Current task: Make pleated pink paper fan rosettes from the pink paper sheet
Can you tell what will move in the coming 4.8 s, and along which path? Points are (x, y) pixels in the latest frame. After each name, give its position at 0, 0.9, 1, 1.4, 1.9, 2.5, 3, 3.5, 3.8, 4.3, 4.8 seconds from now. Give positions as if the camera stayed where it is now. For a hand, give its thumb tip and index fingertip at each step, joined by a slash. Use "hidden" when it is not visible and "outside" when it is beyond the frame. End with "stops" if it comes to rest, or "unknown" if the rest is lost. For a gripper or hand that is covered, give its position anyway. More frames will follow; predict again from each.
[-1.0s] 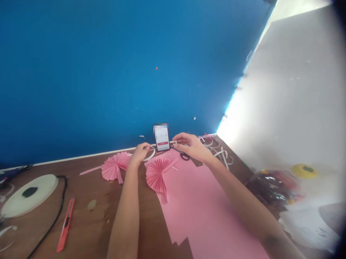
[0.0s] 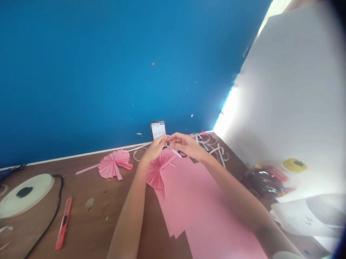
left hand: (168, 137)/(173, 140) (173, 148)/(173, 148) (172, 148)/(173, 150) (172, 150)/(171, 153) (171, 151)/(171, 154) (165, 166)/(163, 164) (161, 159)/(162, 160) (167, 158)/(167, 159) stops
right hand: (174, 145)/(169, 142) (175, 149)/(176, 152) (176, 149)/(177, 153) (177, 148)/(177, 149) (177, 149)/(176, 149) (180, 148)/(181, 152) (177, 152)/(179, 156) (176, 158)/(176, 162) (175, 159)/(174, 162) (173, 159)/(173, 161) (172, 158)/(172, 160)

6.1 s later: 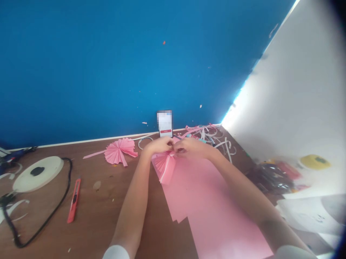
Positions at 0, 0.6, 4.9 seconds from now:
left hand: (172, 150)/(173, 152) (173, 151)/(175, 153) (170, 159)/(169, 156)

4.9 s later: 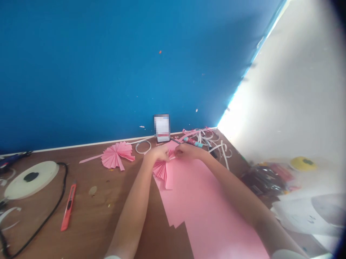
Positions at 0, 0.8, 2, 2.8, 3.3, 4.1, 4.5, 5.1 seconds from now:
pink pleated paper fan: (163, 169) (163, 169) (163, 168) (163, 169) (163, 167) (157, 167) stops
left hand: (167, 162)/(166, 160) (167, 162)/(166, 161) (167, 162)/(166, 161) (169, 161)/(166, 159) (175, 152)/(177, 146) (174, 152)/(174, 154) stops
right hand: (179, 156)/(178, 158) (182, 152)/(179, 150) (182, 149)/(182, 151) (183, 147)/(183, 149) (183, 147)/(183, 150) (181, 150)/(179, 152) (180, 151)/(181, 152) (180, 152)/(178, 153)

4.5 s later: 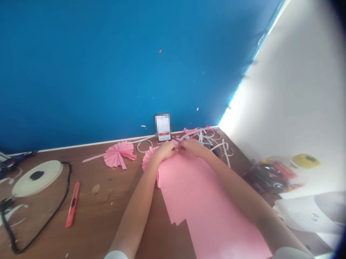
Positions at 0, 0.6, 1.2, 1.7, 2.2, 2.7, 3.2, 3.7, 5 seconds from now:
left hand: (176, 151)/(175, 154) (176, 152)/(175, 154) (175, 152)/(172, 155) (173, 151)/(169, 153) (174, 151)/(171, 154) (174, 151)/(169, 152) (174, 151)/(170, 153) (175, 152)/(172, 153) (177, 146)/(178, 145)
right hand: (181, 150)/(183, 150) (182, 150)/(180, 152) (180, 153)/(179, 153) (179, 151)/(179, 153) (180, 151)/(179, 152) (181, 151)/(179, 151) (181, 150)/(180, 152) (180, 151)/(180, 151) (180, 143)/(181, 143)

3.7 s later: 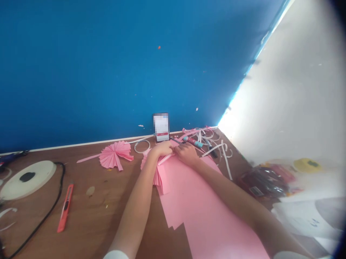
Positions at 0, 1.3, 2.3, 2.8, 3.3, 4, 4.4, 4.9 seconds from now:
left hand: (173, 154)/(170, 155) (175, 147)/(177, 146) (170, 163)/(173, 161) (171, 160)/(172, 159) (171, 160)/(171, 159) (170, 160)/(171, 158) (170, 157)/(169, 156) (172, 155)/(167, 156)
right hand: (178, 152)/(178, 153) (179, 144)/(179, 145) (183, 141)/(184, 145) (179, 144)/(180, 145) (182, 142)/(180, 141) (182, 141)/(179, 140) (180, 142)/(181, 144) (185, 140)/(182, 139)

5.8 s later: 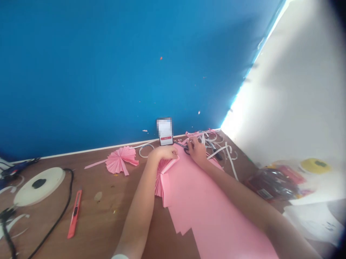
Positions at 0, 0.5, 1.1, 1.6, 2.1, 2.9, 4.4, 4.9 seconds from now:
left hand: (177, 158)/(173, 159) (178, 158)/(174, 159) (173, 151)/(174, 151) (177, 148)/(176, 151) stops
right hand: (189, 142)/(190, 140) (187, 142)/(190, 148) (188, 144)/(188, 139) (189, 144)/(185, 141) (189, 142)/(189, 138) (188, 143)/(188, 140) (187, 143)/(188, 147) (188, 145)/(184, 144)

